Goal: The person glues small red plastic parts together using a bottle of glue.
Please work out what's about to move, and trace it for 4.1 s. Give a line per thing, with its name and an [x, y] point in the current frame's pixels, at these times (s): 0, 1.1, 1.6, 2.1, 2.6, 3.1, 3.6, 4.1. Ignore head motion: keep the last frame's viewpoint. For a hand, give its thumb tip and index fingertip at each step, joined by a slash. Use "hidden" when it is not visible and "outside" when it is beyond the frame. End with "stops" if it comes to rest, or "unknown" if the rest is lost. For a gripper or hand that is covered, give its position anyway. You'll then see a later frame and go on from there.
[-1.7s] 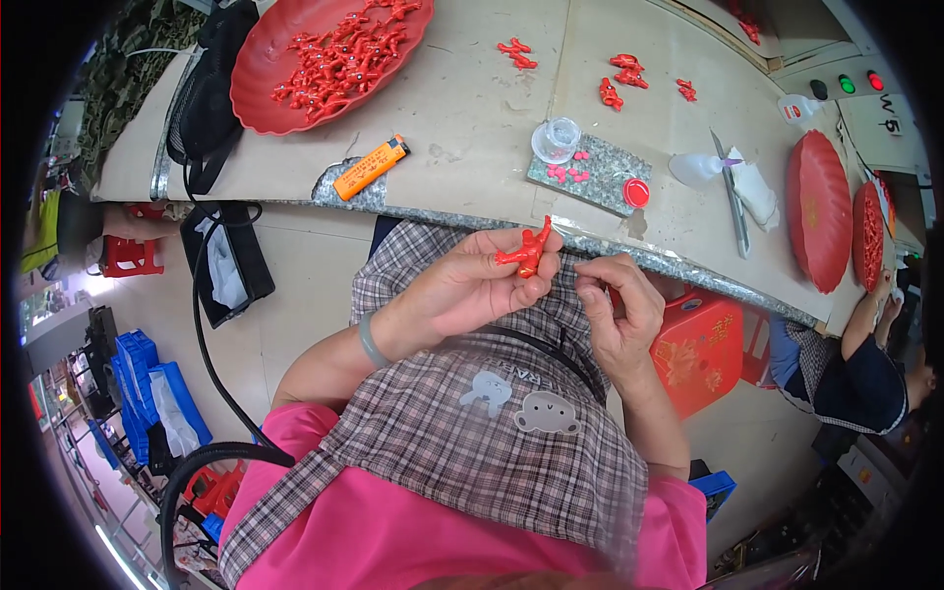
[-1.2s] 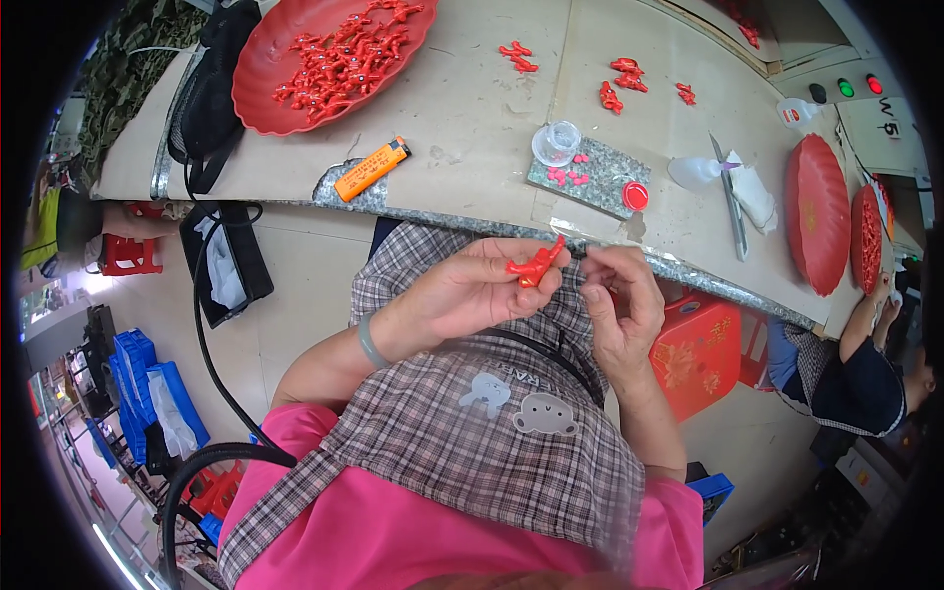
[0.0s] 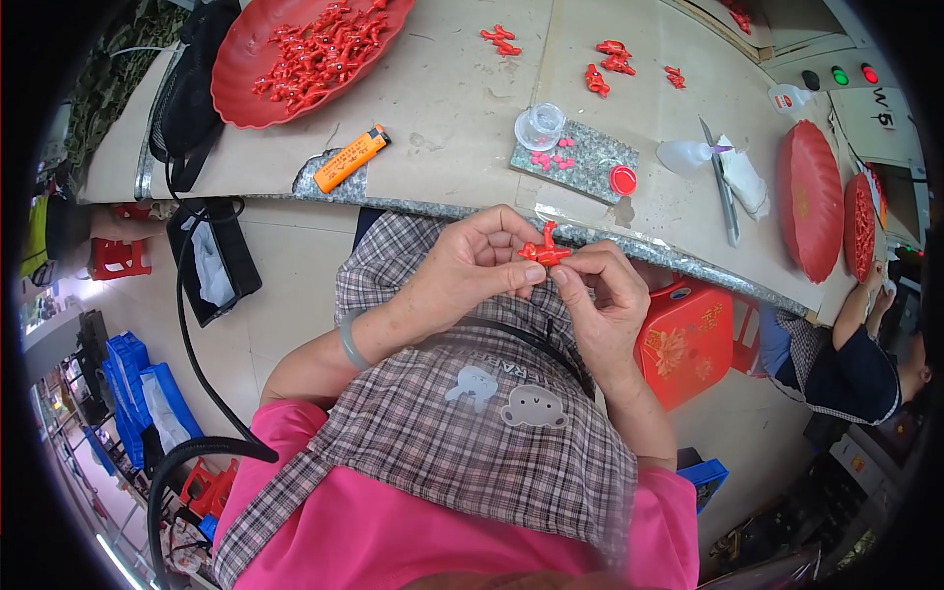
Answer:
glue bottle with purple nozzle: [684, 155] [686, 154] [673, 224] [658, 257] [630, 283] [625, 284] stops
right hand: [553, 270]/[559, 264] [676, 165]/[701, 152] [679, 231]/[677, 197] [668, 256]/[682, 210] [631, 293]/[670, 237] [621, 290]/[661, 235] [607, 291]/[655, 242] [604, 296]/[656, 244]

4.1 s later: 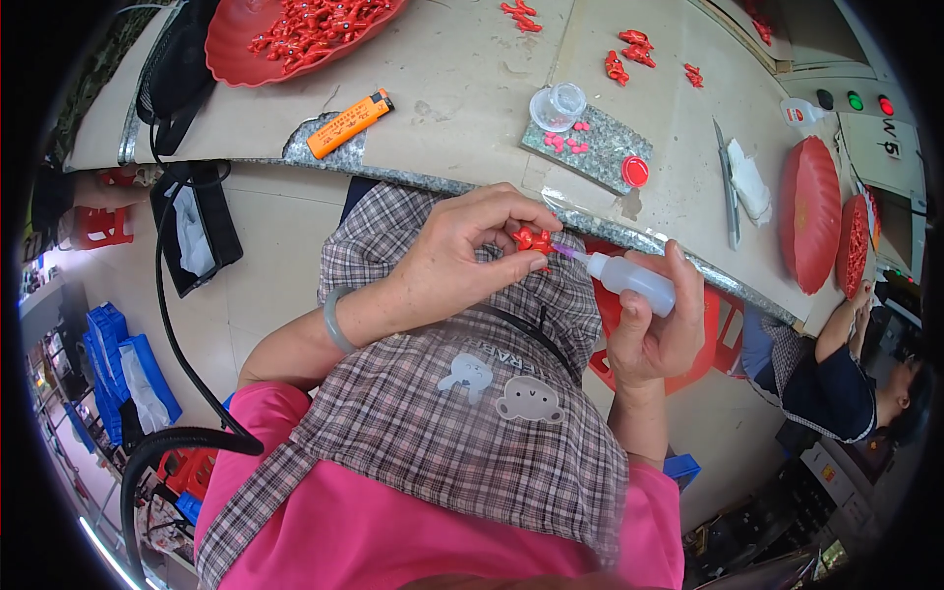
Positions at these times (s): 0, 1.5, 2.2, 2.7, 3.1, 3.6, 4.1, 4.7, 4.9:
small red plastic figure: [533, 240] [540, 237] [540, 254] [534, 254] [535, 261] stops
glue bottle with purple nozzle: [633, 282] [713, 191] stops
left hand: [537, 261]/[552, 225] [540, 252]/[550, 214] [535, 264]/[551, 236] [526, 265]/[541, 234] [527, 273]/[545, 243] stops
right hand: [613, 289]/[671, 241] [639, 250]/[651, 221] [558, 258]/[555, 249] [549, 258]/[553, 254] [549, 266]/[553, 260] [547, 275]/[556, 270] [545, 272]/[558, 266] stops

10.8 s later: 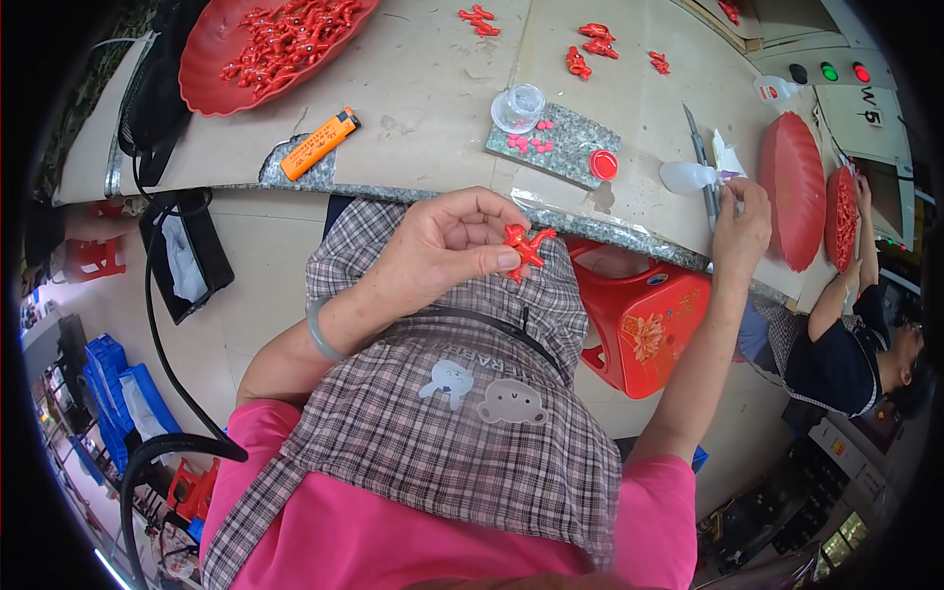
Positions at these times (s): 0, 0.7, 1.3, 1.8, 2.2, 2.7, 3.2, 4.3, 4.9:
small red plastic figure: [525, 248] [538, 267] [531, 274] [520, 284] [529, 255] [527, 243] [526, 246] [524, 240] [451, 153]
crumpled white tissue: [729, 164] [575, 249] [535, 233] [525, 230] [688, 238] [733, 201] stops
left hand: [515, 255]/[524, 224] [532, 279]/[538, 245] [529, 274]/[528, 242] [528, 268]/[527, 237] [523, 263]/[525, 236] [513, 249]/[518, 233] [517, 258]/[511, 236] [520, 254]/[527, 243] [462, 174]/[465, 139]
right hand: [729, 191]/[734, 187] [588, 274]/[600, 254] [558, 265]/[562, 252] [547, 269]/[545, 256] [688, 270]/[712, 266] [720, 240]/[734, 223] [530, 275]/[551, 255] [535, 261]/[544, 252] [568, 255]/[571, 240]

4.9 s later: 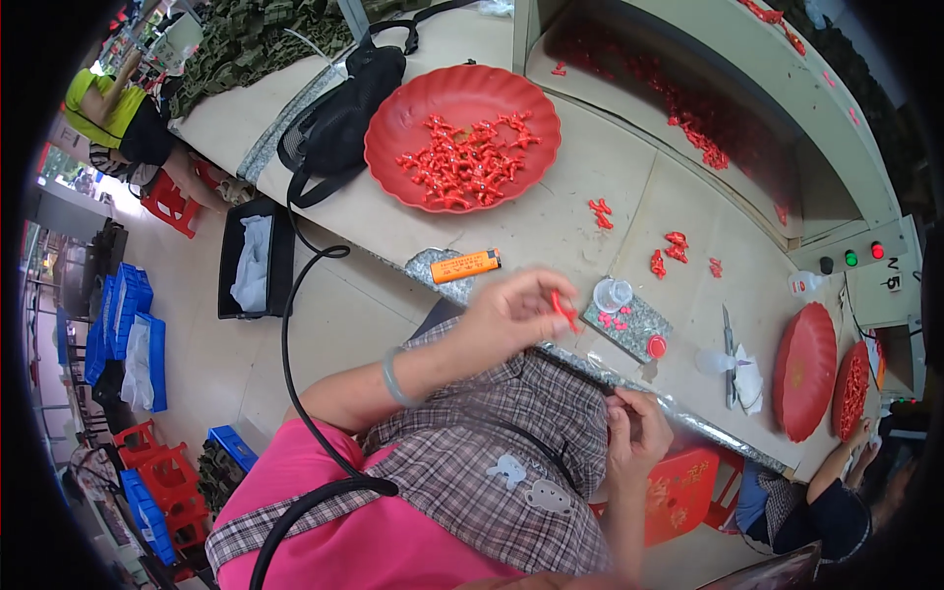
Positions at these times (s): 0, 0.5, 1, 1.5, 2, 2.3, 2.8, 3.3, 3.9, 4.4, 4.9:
small red plastic figure: [563, 310] [480, 122] [468, 88] [468, 101] hidden hidden hidden hidden hidden hidden hidden
small red plastic figure: hidden hidden hidden hidden hidden hidden [472, 138] [462, 132] [504, 194] [511, 200] [518, 216]
left hand: [567, 326]/[575, 302] [487, 127]/[487, 107] [468, 108]/[470, 90] [478, 187]/[494, 147] [449, 104]/[450, 79] [438, 110]/[448, 100] [466, 142]/[468, 132] [461, 144]/[467, 122] [478, 195]/[488, 185] [484, 203]/[495, 189] [496, 220]/[501, 203]

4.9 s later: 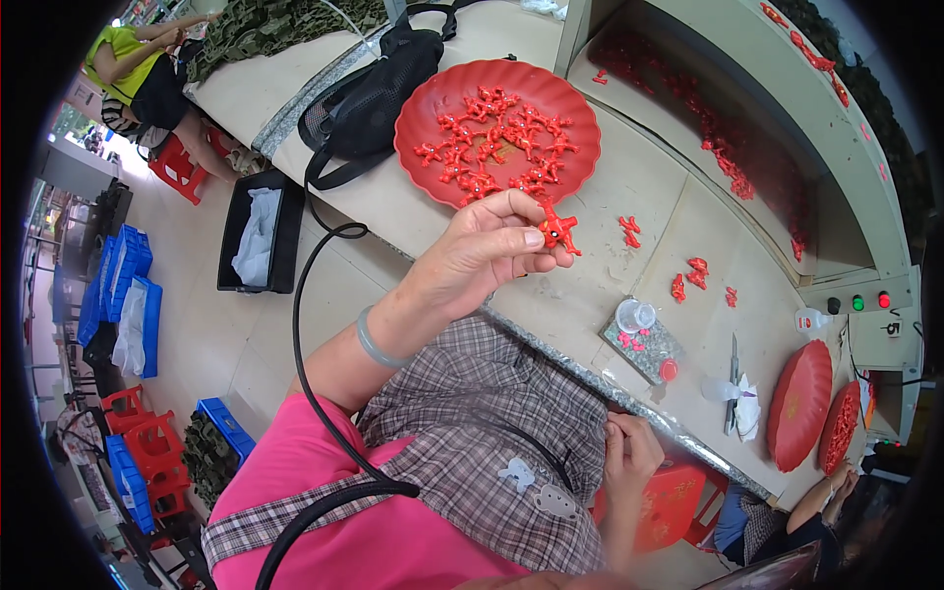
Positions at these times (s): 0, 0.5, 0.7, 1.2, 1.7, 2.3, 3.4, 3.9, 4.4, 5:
glue bottle with purple nozzle: [718, 389] [718, 389] [718, 389] [718, 389] [718, 389] [718, 389] [712, 406] [677, 421] [655, 434] [649, 436]
small red plastic figure: [558, 232] [558, 288] [581, 347] [594, 389] [591, 388] [592, 386] [597, 385] [593, 387] stops
left hand: [535, 234]/[542, 216] [543, 285]/[567, 269] [565, 336]/[586, 330] [585, 381]/[598, 376] [583, 379]/[597, 374] [583, 377]/[594, 371] [588, 386]/[602, 374] [584, 392]/[597, 378] stops
right hand: [612, 423]/[616, 420] [605, 428]/[608, 427] [615, 433]/[620, 431] [611, 425]/[619, 422] [608, 424]/[611, 420] [613, 425]/[620, 421] [707, 407]/[721, 389] [665, 422]/[701, 393] [651, 433]/[686, 404] [637, 433]/[681, 406]

